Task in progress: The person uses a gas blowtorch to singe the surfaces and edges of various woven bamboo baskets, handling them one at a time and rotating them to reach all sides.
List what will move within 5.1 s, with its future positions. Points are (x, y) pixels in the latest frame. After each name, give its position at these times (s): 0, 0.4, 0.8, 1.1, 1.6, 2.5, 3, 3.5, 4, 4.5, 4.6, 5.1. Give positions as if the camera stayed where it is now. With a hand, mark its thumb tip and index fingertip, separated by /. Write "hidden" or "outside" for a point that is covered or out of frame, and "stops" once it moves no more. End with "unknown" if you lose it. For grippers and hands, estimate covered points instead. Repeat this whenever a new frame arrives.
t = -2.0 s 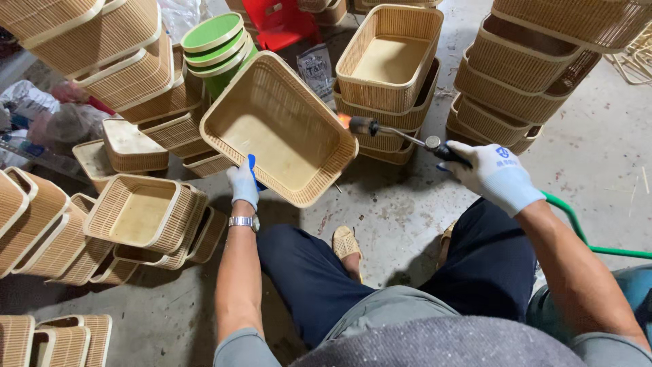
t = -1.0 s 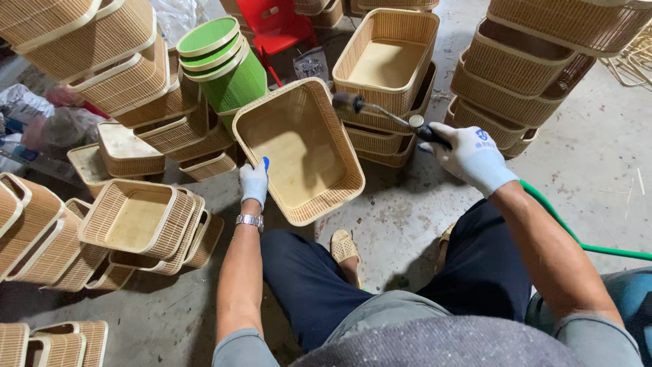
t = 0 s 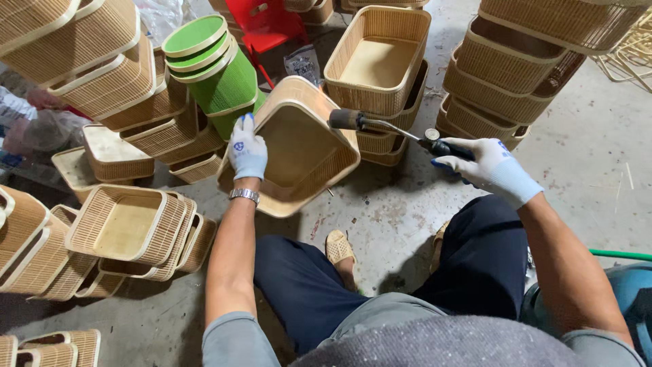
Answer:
rectangular woven bamboo basket: (291, 146) (279, 165) (298, 167) (310, 159) (301, 161) (297, 152) (292, 153) (281, 155) (284, 152) (274, 143) (269, 140) (254, 122)
gas blowtorch with green hose: (416, 139) (417, 147) (413, 163) (406, 167) (416, 132) (443, 113) (428, 138) (473, 91) (455, 90) (451, 117) (455, 121) (451, 151)
left hand: (257, 132)/(248, 111) (266, 129)/(258, 114) (261, 132)/(271, 127) (288, 147)/(292, 151) (272, 145)/(273, 160) (231, 148)/(238, 159) (229, 151)/(238, 155) (213, 169)/(226, 157) (250, 171)/(266, 160) (254, 175)/(270, 165) (252, 176)/(268, 166) (236, 168)/(242, 156)
right hand: (439, 164)/(441, 144) (435, 174)/(438, 154) (433, 187)/(438, 166) (426, 191)/(429, 170) (436, 162)/(440, 139) (491, 133)/(479, 107) (469, 163)/(460, 133) (521, 115)/(514, 88) (498, 120)/(493, 92) (483, 142)/(481, 118) (488, 147)/(485, 124) (482, 180)/(482, 156)

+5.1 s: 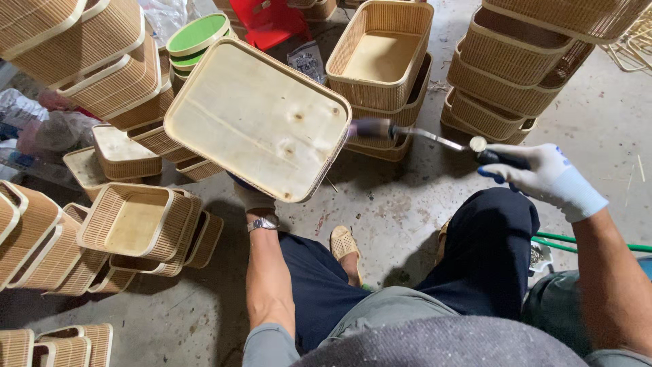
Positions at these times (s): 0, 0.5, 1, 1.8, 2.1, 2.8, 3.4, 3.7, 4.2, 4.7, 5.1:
rectangular woven bamboo basket: (258, 120) (277, 125) (304, 136) (289, 126) (263, 124) (261, 119) (264, 114) (296, 129) (320, 73) (383, 22) (383, 24)
gas blowtorch with green hose: (454, 146) (445, 135) (412, 87) (391, 148) (404, 168) (425, 152) (436, 146) (417, 101) (500, 77) (538, 75) (503, 87)
left hand: (241, 166)/(247, 154) (229, 169)/(244, 160) (246, 171)/(263, 159) (239, 157)/(253, 144) (220, 159)/(237, 142) (209, 165)/(230, 147) (219, 173)/(236, 156) (240, 156)/(255, 148) (318, 91)/(305, 86) (381, 57)/(374, 25) (377, 54)/(368, 29)
right hand: (486, 174)/(486, 151) (475, 162)/(473, 138) (432, 116)/(438, 90) (441, 173)/(420, 145) (447, 186)/(433, 158) (456, 177)/(454, 156) (462, 168)/(461, 152) (442, 133)/(442, 110) (504, 110)/(518, 89) (539, 119)/(550, 95) (509, 122)/(522, 101)

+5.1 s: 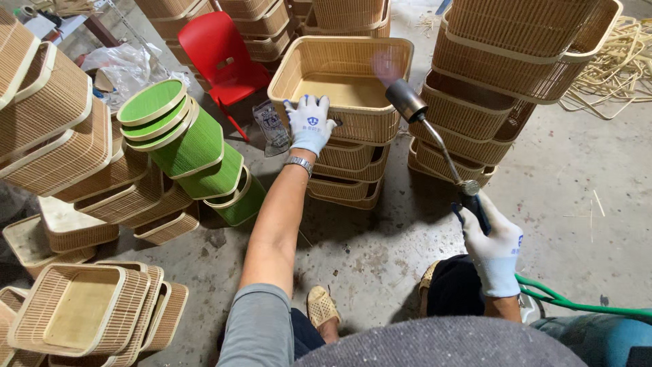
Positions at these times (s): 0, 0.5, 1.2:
left hand: (334, 125)/(323, 102) (322, 154)/(299, 126) (185, 330)/(163, 333)

